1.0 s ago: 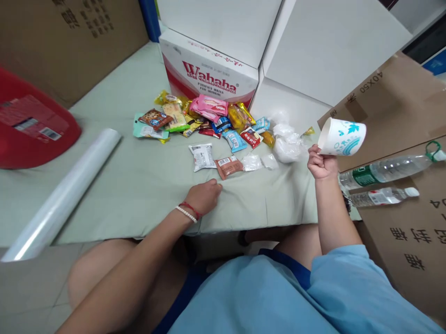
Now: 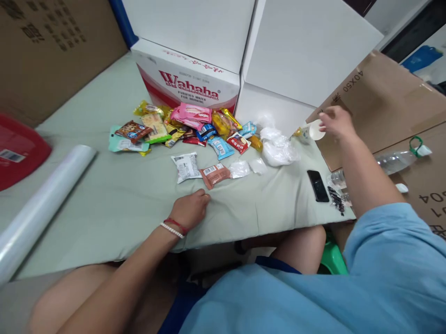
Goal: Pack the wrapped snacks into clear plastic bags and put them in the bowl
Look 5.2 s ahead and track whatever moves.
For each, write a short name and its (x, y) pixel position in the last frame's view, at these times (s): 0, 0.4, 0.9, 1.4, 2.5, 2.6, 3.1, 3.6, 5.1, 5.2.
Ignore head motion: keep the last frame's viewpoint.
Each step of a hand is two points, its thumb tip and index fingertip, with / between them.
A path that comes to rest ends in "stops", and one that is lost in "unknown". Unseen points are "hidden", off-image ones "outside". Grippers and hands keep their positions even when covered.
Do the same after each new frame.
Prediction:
clear plastic bag: (259, 166) (259, 166) (259, 166) (259, 166) (258, 166) (264, 165) (221, 194) (238, 209) stops
left hand: (204, 202)/(204, 207) (199, 205)/(203, 208) (202, 205)/(205, 208) (201, 204)/(206, 207) (201, 204)/(209, 207) (204, 205)/(211, 208) (213, 199)/(207, 201) (224, 214)/(215, 185) (192, 188)/(185, 188) (195, 187)/(188, 188)
right hand: (308, 117)/(311, 112) (265, 135)/(268, 123) (285, 151)/(279, 148) (287, 153)/(282, 149) (264, 172)/(264, 170) (265, 171)/(265, 172) (238, 197)/(242, 196) (250, 192)/(254, 193) (267, 205)/(270, 206) (269, 202)/(272, 204)

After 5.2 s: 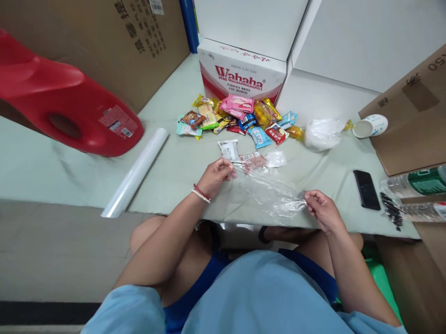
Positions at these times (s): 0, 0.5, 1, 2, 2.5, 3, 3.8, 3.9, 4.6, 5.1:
clear plastic bag: (270, 193) (271, 188) (268, 181) (254, 198) (298, 194) (269, 193) (256, 190) (257, 189) (250, 190) (256, 193)
left hand: (237, 167)/(231, 168) (252, 178)/(248, 179) (265, 195)/(257, 194) (236, 172)/(238, 167) (257, 186)/(248, 196) (261, 189)/(254, 189) (237, 188)/(228, 192) (235, 185)/(225, 190) (224, 175)/(219, 182) (225, 179)/(222, 184)
right hand: (305, 194)/(307, 197) (257, 188)/(259, 185) (273, 181)/(276, 183) (276, 175)/(281, 180) (264, 194)/(266, 194) (258, 192)/(257, 192) (283, 177)/(287, 181) (286, 176)/(290, 180) (276, 186)/(277, 176) (285, 208)/(284, 194)

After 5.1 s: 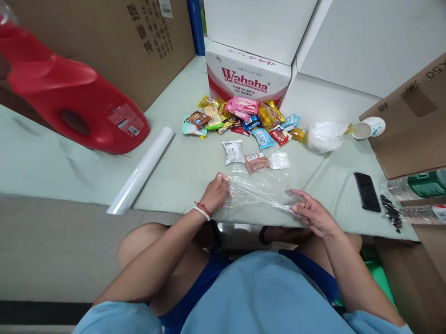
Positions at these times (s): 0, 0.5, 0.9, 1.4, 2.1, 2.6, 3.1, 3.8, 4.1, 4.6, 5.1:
clear plastic bag: (260, 193) (258, 193) (259, 197) (257, 199) (258, 201) (255, 201) (254, 196) (262, 203) (262, 198) (259, 202) (259, 204)
folded clear plastic bags: (279, 161) (279, 161) (279, 161) (279, 161) (279, 161) (279, 161) (279, 161) (279, 161) (279, 161) (286, 151) (293, 147)
left hand: (230, 179)/(227, 184) (243, 188)/(234, 180) (234, 189)/(228, 183) (230, 180)/(227, 181) (230, 176)/(226, 181) (237, 178)/(228, 169) (221, 169)/(218, 163) (242, 178)/(239, 182) (240, 186)/(243, 186) (245, 188)/(243, 176) (246, 189)/(245, 176)
right hand: (289, 208)/(287, 195) (263, 205)/(255, 201) (250, 233)/(240, 223) (264, 251)/(258, 242) (231, 221)/(230, 221) (228, 227)/(225, 229) (228, 223)/(226, 225) (214, 233)/(214, 232) (235, 222)/(230, 221) (292, 155)/(288, 151) (257, 136)/(255, 130)

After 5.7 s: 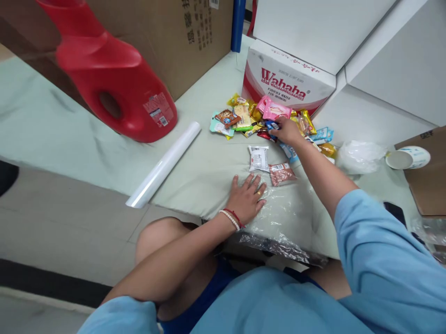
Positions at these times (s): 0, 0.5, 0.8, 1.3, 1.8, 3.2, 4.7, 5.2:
clear plastic bag: (280, 218) (285, 210) (280, 214) (282, 211) (282, 213) (272, 222) (282, 205) (272, 204)
dark blue snack packet: (272, 127) (291, 151) (283, 201) (274, 148) (286, 186) (277, 208) stops
dark red snack packet: (266, 135) (275, 157) (275, 156) (274, 158) (278, 188) hidden hidden hidden
left hand: (265, 201)/(267, 186) (268, 201)/(268, 186) (268, 201)/(269, 186) (273, 205)/(269, 186) (271, 206)/(269, 187) (251, 195)/(252, 183) (267, 201)/(273, 197) (268, 202)/(268, 203)
right hand: (270, 134)/(274, 123) (282, 160)/(285, 140) (284, 209)/(274, 196) (271, 158)/(277, 148) (287, 197)/(278, 173) (282, 216)/(278, 193) (284, 181)/(285, 170) (283, 206)/(273, 200)

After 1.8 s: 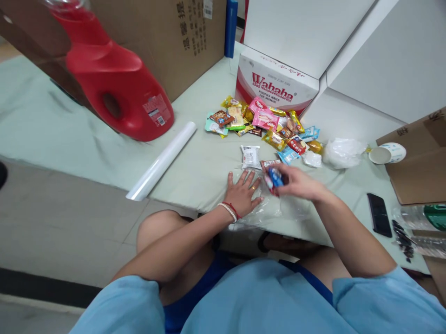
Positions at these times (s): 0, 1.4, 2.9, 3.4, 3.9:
clear plastic bag: (273, 204) (264, 212) (272, 196) (263, 195) (253, 195)
dark blue snack packet: (275, 177) (268, 198) (271, 199) (268, 201) (263, 195)
left hand: (264, 197)/(261, 181) (244, 188)/(245, 177) (259, 191)/(264, 188) (260, 194)/(261, 196) (242, 177)/(240, 177)
right hand: (276, 187)/(269, 166) (273, 205)/(269, 185) (275, 175)/(276, 165) (273, 196)/(264, 192) (269, 205)/(258, 203)

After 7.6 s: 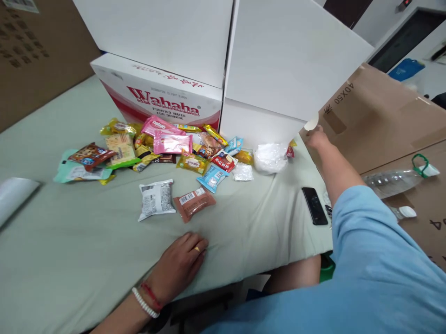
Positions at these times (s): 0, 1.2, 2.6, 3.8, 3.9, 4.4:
folded clear plastic bags: (242, 172) (241, 178) (229, 186) stops
clear plastic bag: hidden hidden (184, 221) (204, 231) (209, 228) (194, 255)
left hand: (201, 250)/(207, 251) (190, 238)/(193, 238) (172, 234)/(165, 230) (160, 223)/(160, 224) (167, 223)/(170, 225) (182, 244)/(181, 238)
right hand: (302, 139)/(303, 138) (247, 181)/(247, 181) (229, 233)/(233, 227) (231, 236)/(236, 228) (234, 241)/(239, 234) (217, 264)/(220, 262)

